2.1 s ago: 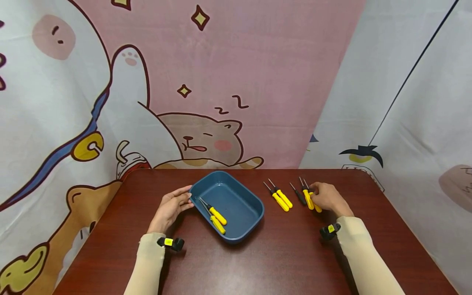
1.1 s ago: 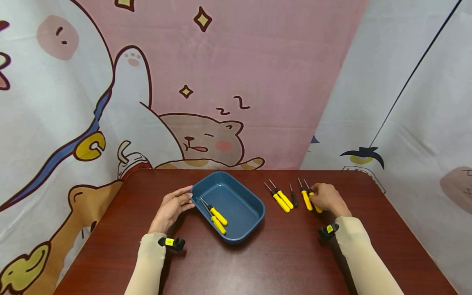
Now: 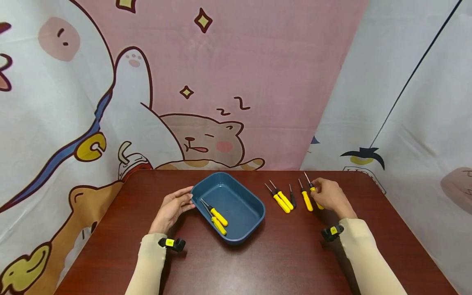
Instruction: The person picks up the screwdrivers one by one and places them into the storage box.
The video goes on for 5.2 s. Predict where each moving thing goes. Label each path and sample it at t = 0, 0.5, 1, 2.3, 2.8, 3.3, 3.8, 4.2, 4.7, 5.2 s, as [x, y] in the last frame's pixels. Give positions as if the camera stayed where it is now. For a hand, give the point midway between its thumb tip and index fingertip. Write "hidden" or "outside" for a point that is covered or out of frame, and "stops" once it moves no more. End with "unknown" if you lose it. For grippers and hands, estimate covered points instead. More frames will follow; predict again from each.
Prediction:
yellow-handled screwdriver: [314, 193] [310, 188] [305, 185] [293, 182] [287, 183] [283, 183] [276, 182] [272, 183] [264, 182] [255, 183]
right hand: [318, 189] [315, 185] [309, 183] [297, 181] [291, 182] [287, 182] [280, 182] [275, 182] [268, 182] [258, 183]

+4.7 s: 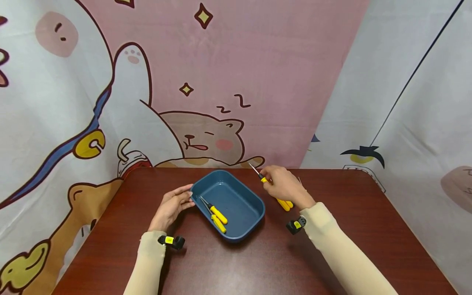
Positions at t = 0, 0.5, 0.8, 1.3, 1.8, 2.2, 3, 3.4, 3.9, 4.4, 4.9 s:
yellow-handled screwdriver: [264, 180] [255, 182] [250, 182] [242, 185] [233, 188] [228, 191] [221, 196] [220, 198] [219, 203] [219, 205] [219, 208]
right hand: [268, 180] [258, 181] [253, 183] [245, 185] [236, 188] [230, 192] [223, 195] [222, 198] [220, 202] [219, 204] [218, 205]

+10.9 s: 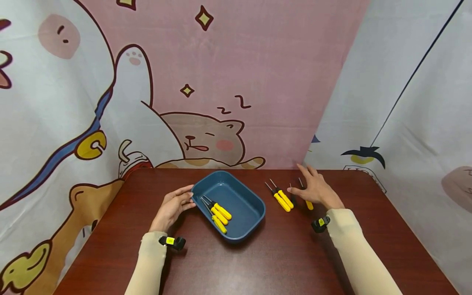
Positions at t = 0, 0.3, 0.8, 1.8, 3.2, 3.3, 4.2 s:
yellow-handled screwdriver: [308, 199] [308, 199] [308, 199] [305, 194] [301, 189] [299, 189] [289, 185]
right hand: [299, 177] [303, 180] [307, 187] [309, 194] [304, 186] [303, 186] [292, 182]

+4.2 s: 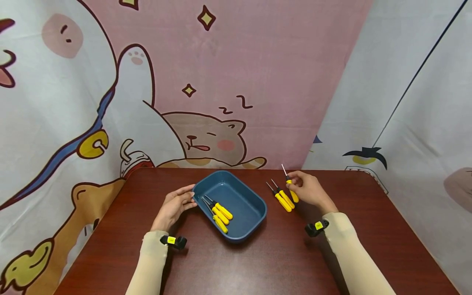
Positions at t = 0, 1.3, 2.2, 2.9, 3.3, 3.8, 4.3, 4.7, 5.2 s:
yellow-handled screwdriver: [291, 185] [275, 181] [265, 183] [253, 184] [247, 186] [241, 188] [235, 191] [231, 193] [226, 196]
right hand: [293, 182] [278, 179] [266, 180] [254, 182] [248, 184] [241, 186] [236, 190] [231, 191] [226, 195]

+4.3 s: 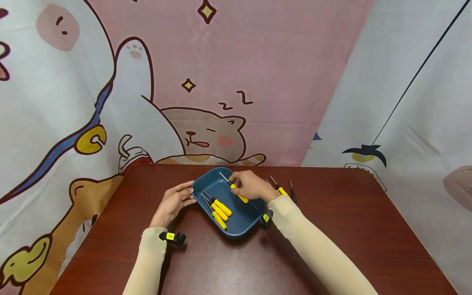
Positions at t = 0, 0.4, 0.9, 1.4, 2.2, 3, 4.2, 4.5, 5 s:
yellow-handled screwdriver: [235, 188] [230, 190] [225, 193] [223, 195] [221, 198] [222, 199] [224, 202] stops
right hand: [235, 187] [230, 188] [225, 192] [224, 196] [222, 198] [222, 198] [218, 195] [214, 193] [213, 193]

